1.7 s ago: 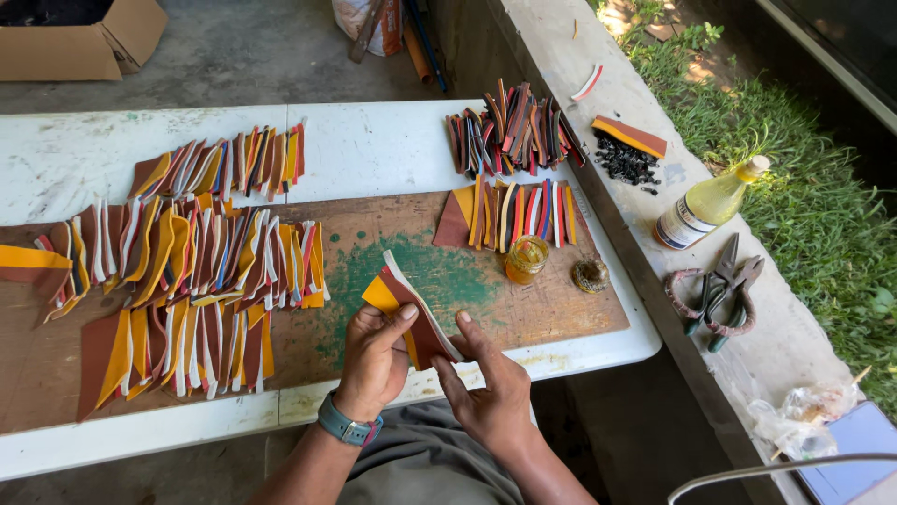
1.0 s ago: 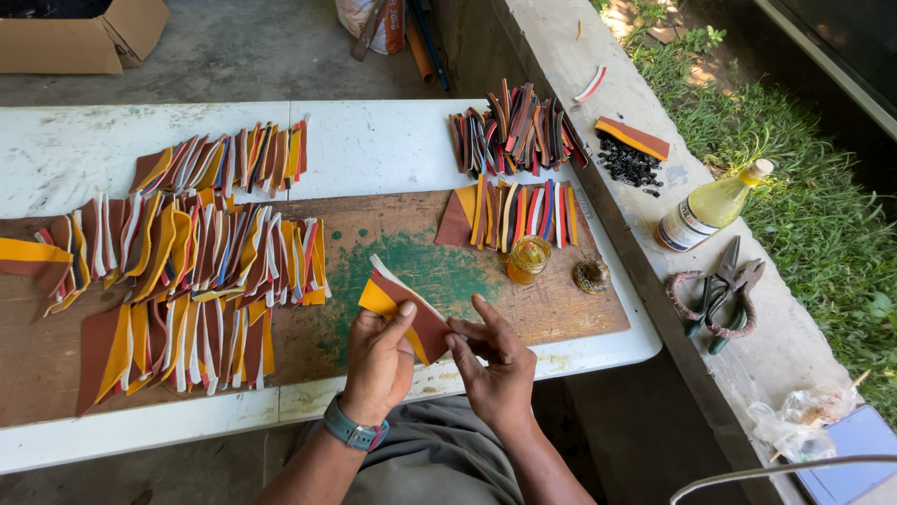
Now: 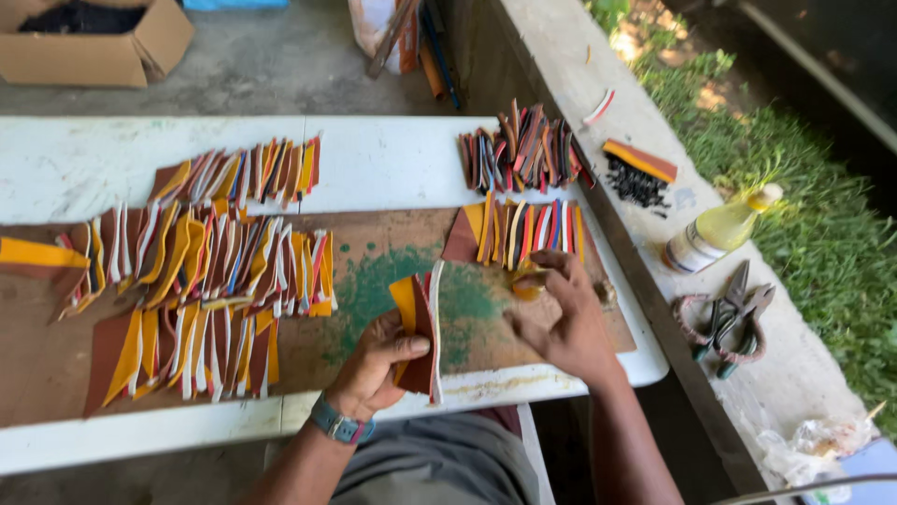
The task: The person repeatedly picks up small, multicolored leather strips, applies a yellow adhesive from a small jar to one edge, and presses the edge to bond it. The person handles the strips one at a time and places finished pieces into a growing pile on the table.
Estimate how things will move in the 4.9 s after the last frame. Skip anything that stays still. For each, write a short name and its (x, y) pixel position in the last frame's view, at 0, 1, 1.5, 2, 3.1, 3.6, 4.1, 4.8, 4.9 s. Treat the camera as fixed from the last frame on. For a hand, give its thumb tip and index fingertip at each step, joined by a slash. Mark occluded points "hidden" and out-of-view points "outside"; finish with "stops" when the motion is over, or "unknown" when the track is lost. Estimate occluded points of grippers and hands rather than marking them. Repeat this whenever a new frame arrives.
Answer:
brown and yellow leather piece with red-white trim: (419, 330) (400, 319) (399, 306) (402, 313) (414, 316) (400, 305) (427, 305) (423, 318) (425, 318)
left hand: (423, 345)/(427, 320) (411, 331)/(412, 311) (422, 335)/(415, 305) (417, 349)/(420, 323) (420, 347)/(425, 320) (404, 344)/(409, 317) (420, 333)/(430, 311) (427, 347)/(433, 322) (427, 350)/(433, 324)
right hand: (510, 317)/(521, 287) (441, 412)/(461, 360) (446, 361)/(478, 314) (456, 415)/(460, 343) (447, 448)/(447, 397) (535, 302)/(543, 278) (516, 315)/(534, 286) (466, 458)/(444, 397) (469, 452)/(456, 382)

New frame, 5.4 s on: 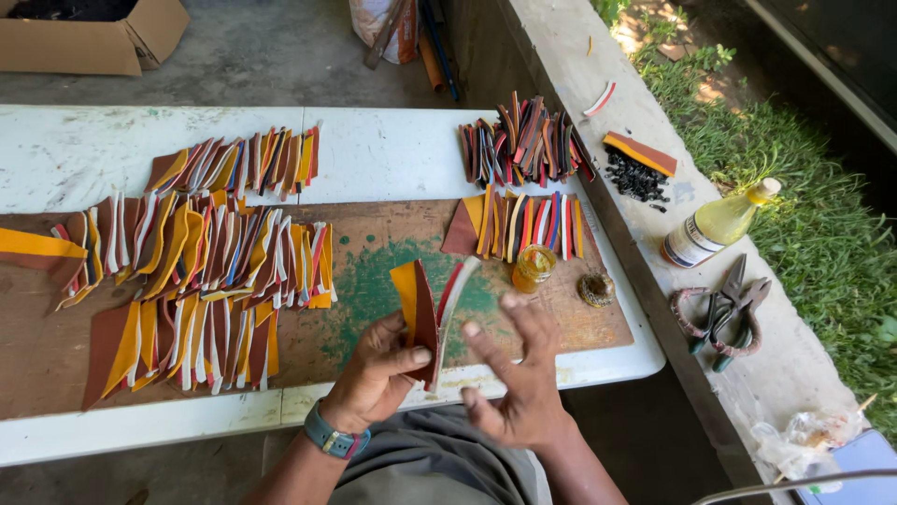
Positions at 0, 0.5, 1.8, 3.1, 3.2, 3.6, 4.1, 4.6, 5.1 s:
brown and yellow leather piece with red-white trim: (425, 318) (434, 326) (437, 332) (455, 245) stops
brown and yellow leather piece with red-white trim: (114, 349) (114, 349) (114, 349) (114, 349) (114, 349) (114, 349) (129, 338) (269, 354) (424, 373)
left hand: (425, 356)/(435, 325) (428, 340)/(429, 328) (442, 333)/(441, 325) (442, 299)/(453, 273) (429, 349)/(434, 319) (288, 407)/(277, 384) (158, 352)/(139, 348) (195, 311)/(183, 307) (387, 372)/(388, 364)
right hand: (473, 387)/(481, 324) (460, 372)/(531, 285) (455, 360)/(508, 281) (583, 301)/(615, 271) (577, 302)/(605, 266) (587, 306)/(622, 286) (588, 314)/(626, 287) (587, 343)/(633, 312) (441, 387)/(455, 305)

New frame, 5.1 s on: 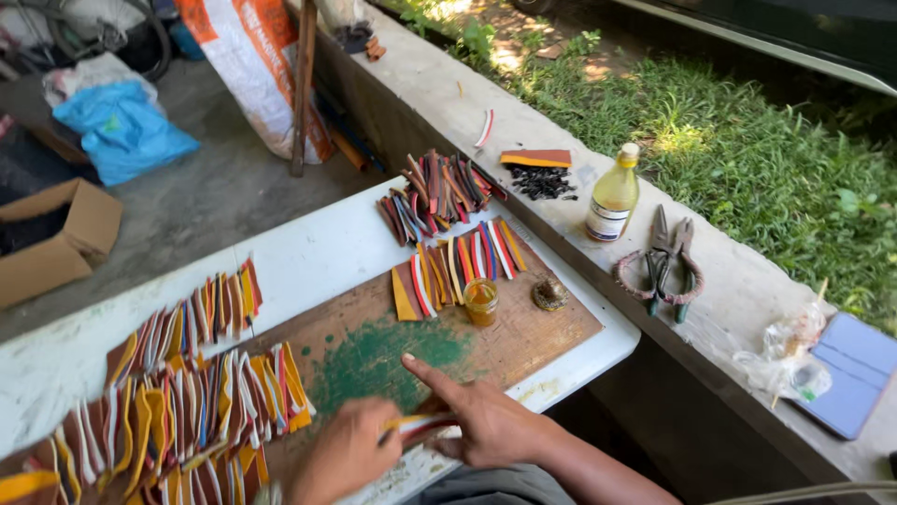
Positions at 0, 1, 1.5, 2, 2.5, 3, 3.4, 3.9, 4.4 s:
brown and yellow leather piece with red-white trim: (419, 425) (399, 363) (415, 395) (410, 380) (398, 398) (413, 423) (409, 420) stops
left hand: (392, 435)/(391, 427) (410, 371)/(410, 359) (389, 400)/(391, 402) (401, 390)/(396, 387) (401, 393)/(409, 378) (415, 422)/(425, 393) (412, 419)/(420, 391) (411, 424)/(422, 393) (407, 418)/(415, 387)
right hand: (439, 434)/(425, 349) (441, 395)/(465, 337) (496, 329)/(486, 291) (495, 330)/(487, 294) (489, 352)/(484, 310) (456, 420)/(431, 357) (451, 435)/(424, 378) (453, 436)/(430, 383) (444, 469)/(412, 410)

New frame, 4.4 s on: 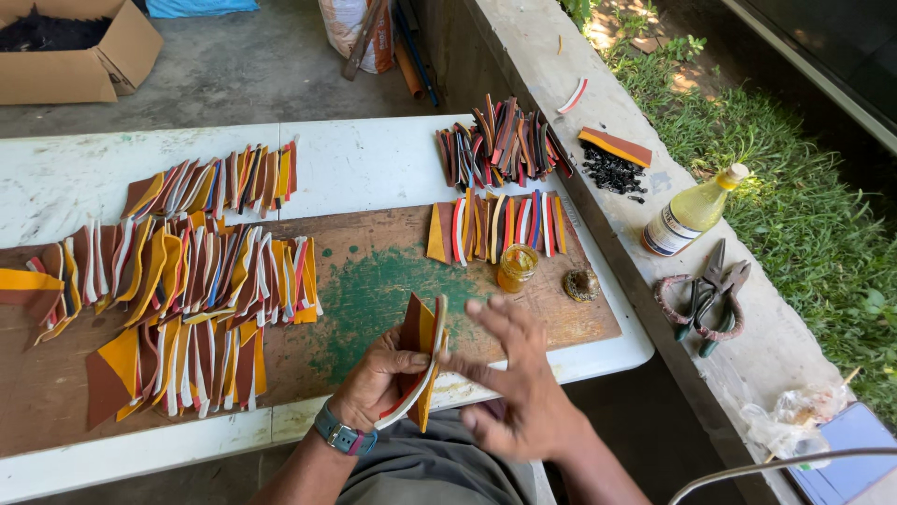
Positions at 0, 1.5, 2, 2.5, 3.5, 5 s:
brown and yellow leather piece with red-white trim: (419, 358) (410, 339) (410, 336) (418, 347) (403, 318) (382, 299)
left hand: (421, 357)/(433, 330) (416, 339)/(420, 326) (415, 336)/(421, 320) (425, 346)/(427, 326) (413, 319)/(413, 303) (404, 315)/(403, 300)
right hand: (461, 412)/(443, 349) (521, 303)/(519, 266) (535, 304)/(536, 269) (460, 386)/(452, 316) (435, 377)/(474, 309) (434, 353)/(463, 298)

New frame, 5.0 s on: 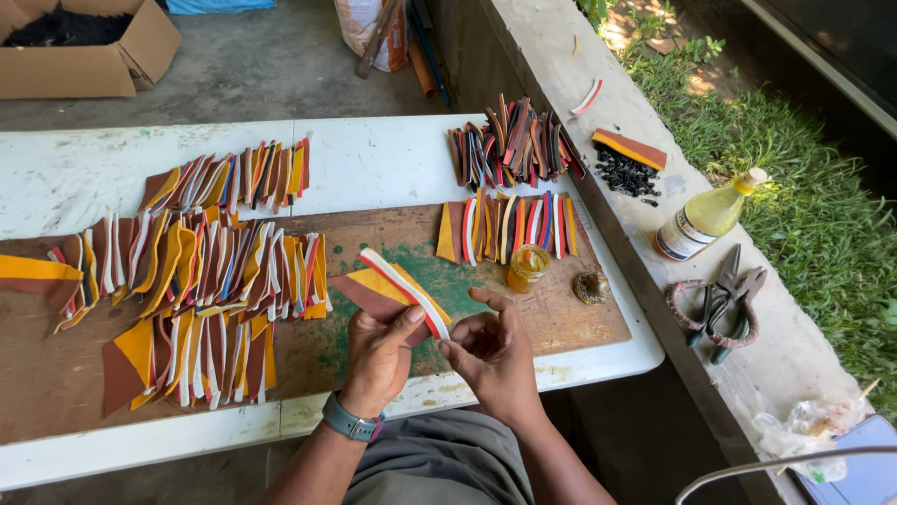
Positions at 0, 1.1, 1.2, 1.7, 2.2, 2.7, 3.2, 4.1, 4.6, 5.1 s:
brown and yellow leather piece with red-white trim: (394, 296) (398, 296) (403, 301) (419, 326) (406, 314) (397, 303) (407, 305) (391, 298) (396, 306) (399, 307)
left hand: (415, 312)/(414, 296) (417, 318)/(417, 301) (414, 321)/(420, 303) (421, 349)/(434, 330) (415, 339)/(423, 321) (417, 329)/(417, 308) (423, 324)/(428, 311) (414, 315)/(411, 300) (419, 321)/(419, 308) (417, 328)/(422, 316)
right hand: (445, 350)/(474, 296) (449, 350)/(486, 297) (450, 360)/(485, 305) (467, 407)/(439, 363) (440, 434)/(432, 369) (450, 366)/(477, 313) (449, 396)/(450, 349) (495, 308)/(523, 279) (440, 369)/(457, 341) (439, 422)/(445, 356)

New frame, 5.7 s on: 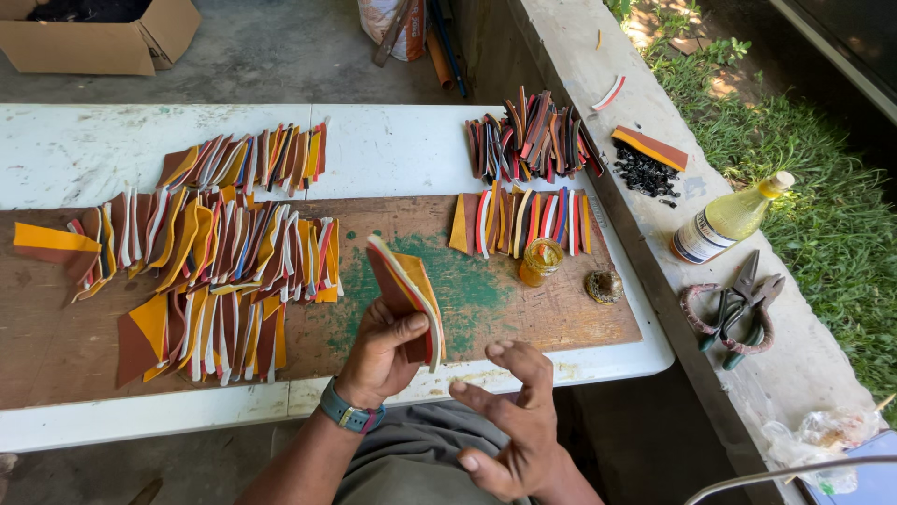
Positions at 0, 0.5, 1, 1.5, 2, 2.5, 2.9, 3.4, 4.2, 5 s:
brown and yellow leather piece with red-white trim: (408, 299) (433, 334) (425, 321) (410, 310) (438, 348) (439, 345) (419, 314) (425, 259) (456, 224) (453, 224)
left hand: (423, 322)/(428, 305) (442, 362)/(448, 345) (439, 349)/(446, 337) (424, 330)/(431, 315) (434, 375)/(450, 345) (445, 372)/(452, 347) (434, 339)/(433, 314) (438, 280)/(430, 266) (452, 216)/(414, 200) (142, 355)/(142, 339)
right hand: (462, 449)/(458, 377) (462, 413)/(464, 339) (466, 422)/(460, 356) (470, 467)/(450, 405) (477, 389)/(471, 324) (515, 358)/(515, 299) (559, 322)/(567, 292) (564, 316)/(578, 289) (551, 320)/(567, 293) (551, 312)/(572, 289)

